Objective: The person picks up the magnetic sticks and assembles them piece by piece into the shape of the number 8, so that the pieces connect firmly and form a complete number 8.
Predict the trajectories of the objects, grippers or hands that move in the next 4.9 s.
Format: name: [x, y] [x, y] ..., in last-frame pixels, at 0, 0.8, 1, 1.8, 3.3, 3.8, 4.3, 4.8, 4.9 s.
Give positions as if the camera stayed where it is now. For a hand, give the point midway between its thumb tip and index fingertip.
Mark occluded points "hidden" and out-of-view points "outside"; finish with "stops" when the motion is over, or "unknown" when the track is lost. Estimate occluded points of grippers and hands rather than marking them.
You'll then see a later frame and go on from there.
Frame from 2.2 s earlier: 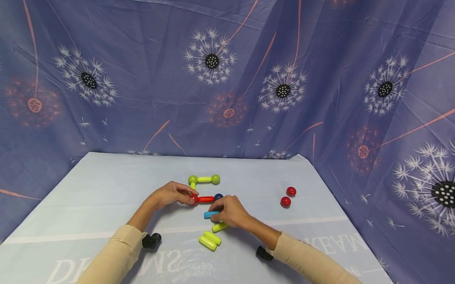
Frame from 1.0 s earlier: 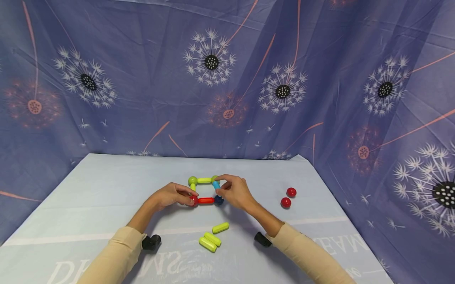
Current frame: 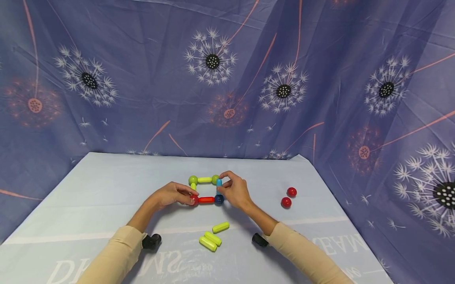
right hand: [217, 185] [216, 184] [216, 184] [216, 186] [218, 188] [220, 197] [217, 219] [219, 229] [219, 230]

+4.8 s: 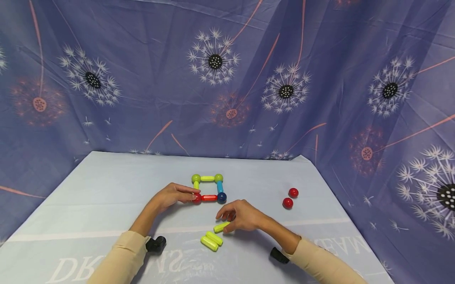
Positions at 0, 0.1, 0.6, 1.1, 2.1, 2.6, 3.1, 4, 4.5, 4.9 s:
lime green magnetic stick: [223, 227] [222, 227] [222, 228] [222, 225] [209, 213] [203, 212] [200, 212] stops
right hand: [220, 229] [220, 230] [221, 233] [221, 230] [206, 215] [200, 214] [196, 213] stops

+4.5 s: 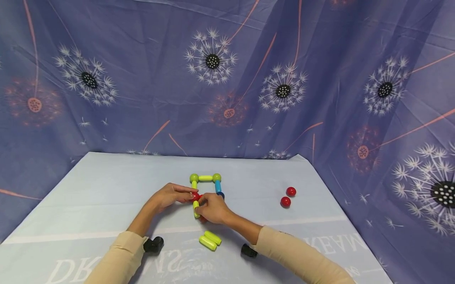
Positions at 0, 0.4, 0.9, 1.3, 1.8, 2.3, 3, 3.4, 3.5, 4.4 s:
right hand: [195, 210] [194, 212] [192, 212] [192, 212] [192, 212] [193, 212] [212, 205] [236, 199] [244, 198] [283, 195]

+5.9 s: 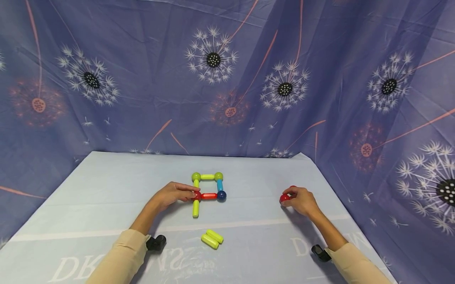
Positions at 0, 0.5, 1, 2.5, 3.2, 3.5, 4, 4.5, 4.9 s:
red magnetic ball: [285, 200] [268, 196] [252, 197] [211, 211] [198, 222] [197, 223] stops
right hand: [284, 201] [266, 197] [249, 198] [207, 214] [193, 226] stops

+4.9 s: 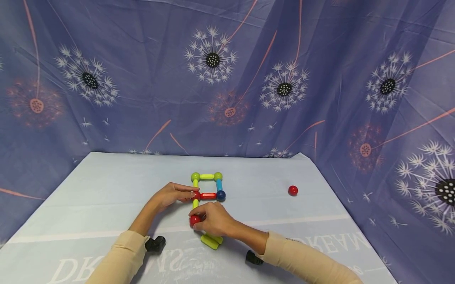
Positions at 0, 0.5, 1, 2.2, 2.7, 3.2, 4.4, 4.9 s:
lime green magnetic stick: [215, 237] [215, 237] [215, 237] [215, 237] [215, 237] [215, 236] [214, 224] [213, 220]
left hand: [195, 194] [194, 192] [195, 193] [194, 193] [194, 213] [196, 221] stops
right hand: [190, 225] [190, 224] [191, 223] [208, 231] [210, 237] [211, 238] [211, 227] [210, 223]

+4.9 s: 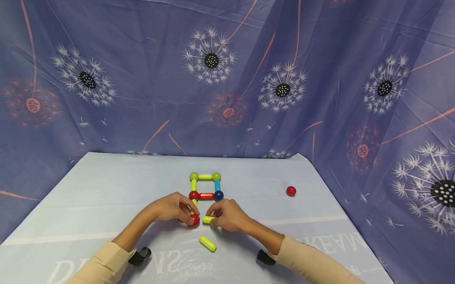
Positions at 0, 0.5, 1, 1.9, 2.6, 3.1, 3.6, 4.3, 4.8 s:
right hand: [208, 223] [206, 223] [205, 222] [221, 208] [261, 183] [287, 179] [293, 187] [292, 191] [291, 192]

